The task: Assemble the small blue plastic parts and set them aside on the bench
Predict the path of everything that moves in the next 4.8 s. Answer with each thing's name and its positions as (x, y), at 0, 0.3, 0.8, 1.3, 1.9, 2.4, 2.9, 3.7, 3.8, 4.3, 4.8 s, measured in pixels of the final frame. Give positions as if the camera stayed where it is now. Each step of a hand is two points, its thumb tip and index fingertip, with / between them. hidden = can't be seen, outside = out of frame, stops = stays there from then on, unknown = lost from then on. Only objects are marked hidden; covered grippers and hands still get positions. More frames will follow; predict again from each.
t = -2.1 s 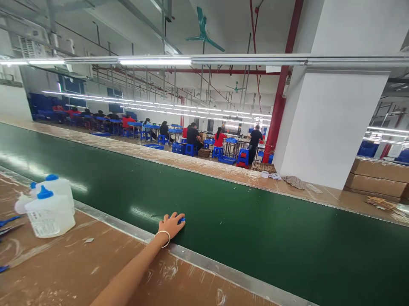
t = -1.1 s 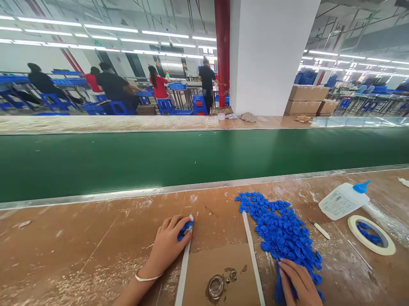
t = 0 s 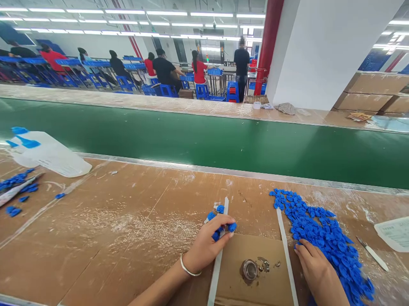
blue and white plastic toy body: (232, 227) (237, 240) (226, 279) (245, 295) outside (211, 285) (188, 272) (165, 219) stops
blue and white plastic toy body: hidden hidden (220, 209) (220, 209) (220, 209) (220, 209) (220, 209) (229, 235) (230, 239) (241, 271) (252, 279)
small blue plastic shell: hidden (299, 248) (253, 272) (264, 285) (251, 303) hidden hidden hidden hidden hidden hidden
small blue plastic shell: hidden hidden hidden hidden hidden hidden hidden (271, 274) (257, 275) (265, 274) (259, 280)
left hand: (229, 233)/(234, 225) (237, 246)/(238, 237) (232, 284)/(231, 271) (256, 303)/(252, 283) outside/(243, 297) (215, 283)/(219, 275) (197, 264)/(198, 261) (220, 213)/(230, 210) (221, 212)/(228, 214) (244, 280)/(242, 253) (258, 293)/(251, 269)
right hand: (302, 254)/(293, 251) (296, 252)/(292, 246) (259, 282)/(252, 277) (269, 299)/(267, 280) outside (302, 275)/(298, 261) (304, 264)/(301, 260) (277, 286)/(274, 258) (261, 286)/(257, 259) (270, 280)/(270, 259) (263, 291)/(260, 277)

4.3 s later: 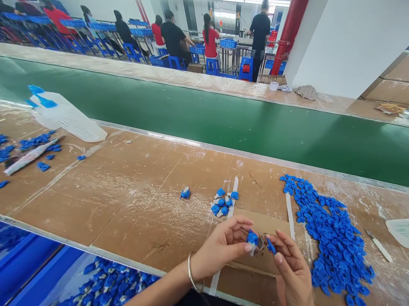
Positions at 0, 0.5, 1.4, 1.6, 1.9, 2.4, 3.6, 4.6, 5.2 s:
blue and white plastic toy body: (252, 241) (263, 249) (185, 195) (183, 189) stops
blue and white plastic toy body: (220, 193) (220, 193) (220, 193) (220, 193) (220, 192) (212, 214) (253, 253) (179, 202) (179, 202)
small blue plastic shell: hidden hidden hidden hidden hidden (302, 232) (260, 253) hidden hidden
left hand: (253, 249)/(252, 226) (267, 261)/(259, 241) (190, 198)/(196, 194) (214, 194)/(217, 192) (221, 194)/(223, 191) (215, 217)/(212, 208) (258, 260)/(251, 246) (203, 205)/(209, 199) (219, 209)/(223, 207)
right hand: (277, 252)/(276, 235) (268, 260)/(268, 249) (300, 224)/(296, 219) (301, 231)/(297, 232) (302, 241)/(296, 235) (300, 235)/(299, 229) (262, 259)/(261, 248) (322, 254)/(303, 236) (320, 243)/(300, 237)

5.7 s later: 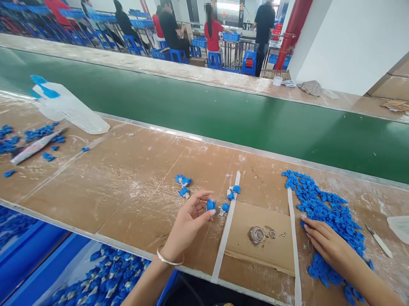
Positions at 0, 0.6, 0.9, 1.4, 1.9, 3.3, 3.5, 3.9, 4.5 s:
blue and white plastic toy body: (211, 207) (232, 234) (231, 235) (240, 237) (253, 248) (184, 198) stops
blue and white plastic toy body: hidden (211, 211) (211, 211) (211, 211) (211, 211) (212, 211) (213, 212) (210, 215) (249, 248)
small blue plastic shell: hidden hidden (291, 241) (260, 241) (263, 248) hidden hidden hidden hidden
small blue plastic shell: hidden hidden hidden hidden hidden (306, 230) (307, 228) (283, 234) (270, 247)
left hand: (214, 209)/(210, 197) (235, 238)/(238, 223) (239, 242)/(238, 229) (246, 242)/(247, 228) (261, 255)/(258, 241) (209, 214)/(215, 207) (212, 214)/(218, 208) (210, 219)/(212, 208) (249, 252)/(248, 236)
right hand: (313, 236)/(301, 230) (312, 248)/(299, 241) (292, 248)/(287, 236) (265, 250)/(263, 240) (266, 255)/(270, 241) (314, 246)/(303, 235) (308, 241)/(302, 235) (283, 240)/(284, 228) (273, 256)/(275, 241)

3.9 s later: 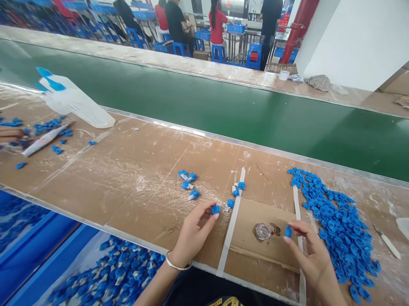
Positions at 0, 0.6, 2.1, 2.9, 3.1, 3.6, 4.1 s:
blue and white plastic toy body: (215, 210) (255, 244) hidden (193, 198) stops
blue and white plastic toy body: (230, 204) (230, 204) (230, 204) (217, 198) (218, 200) (221, 203) (245, 231)
small blue plastic shell: (288, 231) (276, 244) hidden hidden hidden hidden hidden
small blue plastic shell: hidden hidden hidden (311, 240) (311, 243) (267, 234) (272, 244)
left hand: (215, 214)/(217, 204) (256, 249)/(255, 233) (215, 202)/(217, 194) (214, 200)/(221, 194) (219, 200)/(222, 198) (220, 204)/(225, 195) (248, 235)/(247, 220)
right hand: (288, 237)/(290, 225) (280, 253)/(282, 239) (318, 233)/(316, 223) (316, 255)/(305, 239) (317, 255)/(308, 246) (270, 243)/(266, 231) (277, 251)/(276, 238)

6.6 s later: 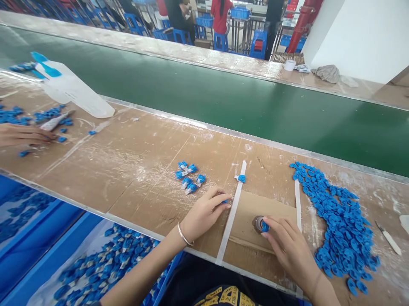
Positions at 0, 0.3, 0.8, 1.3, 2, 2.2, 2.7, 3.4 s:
blue and white plastic toy body: (226, 201) (239, 218) (261, 236) (255, 231) (211, 180) stops
blue and white plastic toy body: (241, 178) (241, 178) (241, 178) (241, 178) (241, 178) (244, 180) (241, 185) (245, 222)
small blue plastic shell: (264, 225) (265, 235) (271, 236) (259, 230) hidden hidden hidden hidden
small blue plastic shell: hidden hidden hidden hidden hidden hidden (302, 209) (263, 225)
left hand: (225, 202)/(232, 198) (242, 224)/(245, 216) (268, 247)/(263, 232) (260, 235)/(258, 226) (233, 185)/(240, 176) (240, 183)/(246, 177) (242, 188)/(246, 183) (249, 226)/(249, 215)
right hand: (267, 235)/(261, 222) (267, 241)/(266, 227) (275, 245)/(276, 231) (267, 249)/(258, 229) (304, 206)/(298, 202) (304, 210)/(298, 203) (305, 209)/(296, 205) (264, 229)/(260, 222)

